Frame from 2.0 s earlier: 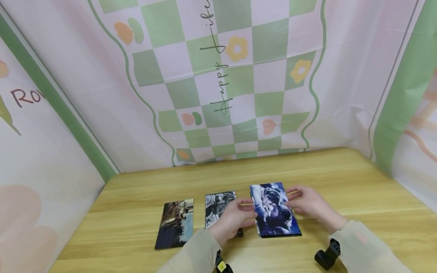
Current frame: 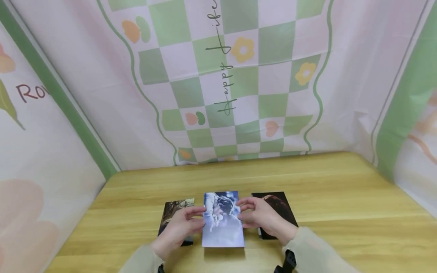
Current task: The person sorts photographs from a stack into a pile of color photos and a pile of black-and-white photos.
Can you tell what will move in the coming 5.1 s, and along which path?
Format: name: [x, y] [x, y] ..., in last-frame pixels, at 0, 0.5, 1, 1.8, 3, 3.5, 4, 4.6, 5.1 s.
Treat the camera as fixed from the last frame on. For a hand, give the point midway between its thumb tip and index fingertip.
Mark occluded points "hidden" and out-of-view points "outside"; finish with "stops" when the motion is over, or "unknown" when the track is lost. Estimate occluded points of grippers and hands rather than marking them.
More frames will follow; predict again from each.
blue-toned color photo: [223, 218] [202, 215] [184, 218] [177, 222] stops
left hand: [215, 216] [194, 214] [178, 218] [171, 224] [169, 225] [174, 216] [192, 212] [218, 212] [240, 210]
right hand: [245, 210] [225, 207] [207, 211] [200, 217] [200, 217] [202, 211] [218, 203] [241, 200] [262, 194]

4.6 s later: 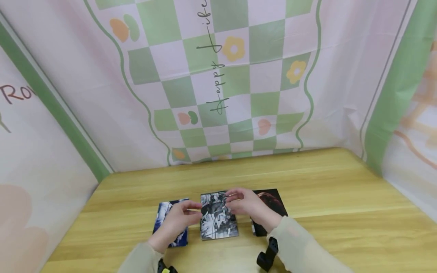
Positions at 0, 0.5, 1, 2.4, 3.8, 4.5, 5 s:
color portrait photo of a red-haired woman: [270, 210] [270, 210] [270, 210] [270, 212] [266, 212] [258, 212] [243, 214]
left hand: [212, 211] [234, 209] [251, 208] [258, 208] [258, 208] [249, 209] [234, 211]
right hand: [235, 199] [256, 192] [276, 194] [292, 199] [286, 203] [279, 202] [265, 203]

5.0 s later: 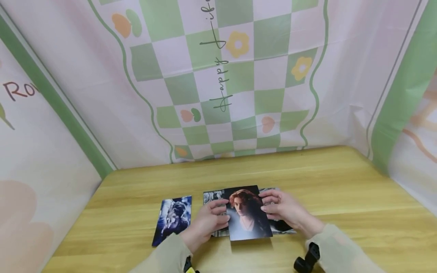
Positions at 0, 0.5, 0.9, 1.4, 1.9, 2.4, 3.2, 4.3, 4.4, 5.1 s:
color portrait photo of a red-haired woman: [247, 213] [222, 214] [200, 212] [179, 217] [172, 220] stops
left hand: [237, 209] [214, 210] [192, 209] [173, 216] [166, 220] [165, 221] [167, 220] [172, 213] [174, 212] [203, 208]
right hand: [268, 202] [246, 203] [224, 202] [204, 206] [196, 212] [197, 213] [197, 213] [203, 204] [206, 202] [240, 196]

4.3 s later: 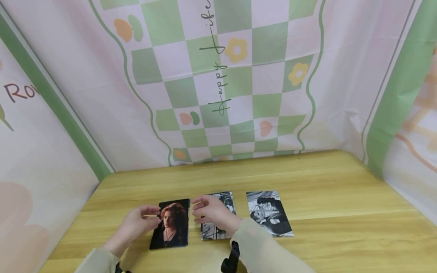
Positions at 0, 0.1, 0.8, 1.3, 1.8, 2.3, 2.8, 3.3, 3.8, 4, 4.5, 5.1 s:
black-and-white photo of a couple with striped shirt: [269, 214] [269, 214] [269, 214] [269, 214] [269, 214] [269, 214] [269, 214] [268, 213] [267, 210] [267, 210] [263, 214] [246, 216]
left hand: [170, 216] [172, 215] [202, 210] [231, 208] [247, 207] [255, 206] [259, 206] [261, 206] [261, 207] [261, 208] [254, 210] [237, 212]
right hand: [201, 207] [204, 205] [238, 199] [263, 198] [283, 198] [289, 197] [287, 199] [287, 200] [290, 201] [290, 203] [282, 205] [265, 205]

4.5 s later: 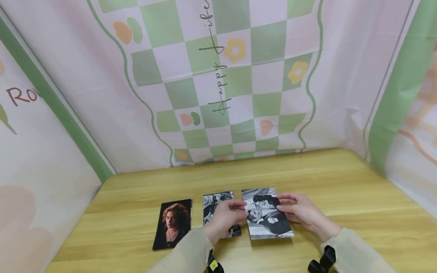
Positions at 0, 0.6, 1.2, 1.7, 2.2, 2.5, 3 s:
black-and-white photo of a couple with striped shirt: [266, 213] [249, 215] [226, 212] [223, 214] stops
left hand: [256, 210] [240, 211] [220, 209] [217, 212] stops
right hand: [285, 203] [268, 204] [248, 202] [244, 204] [244, 207] stops

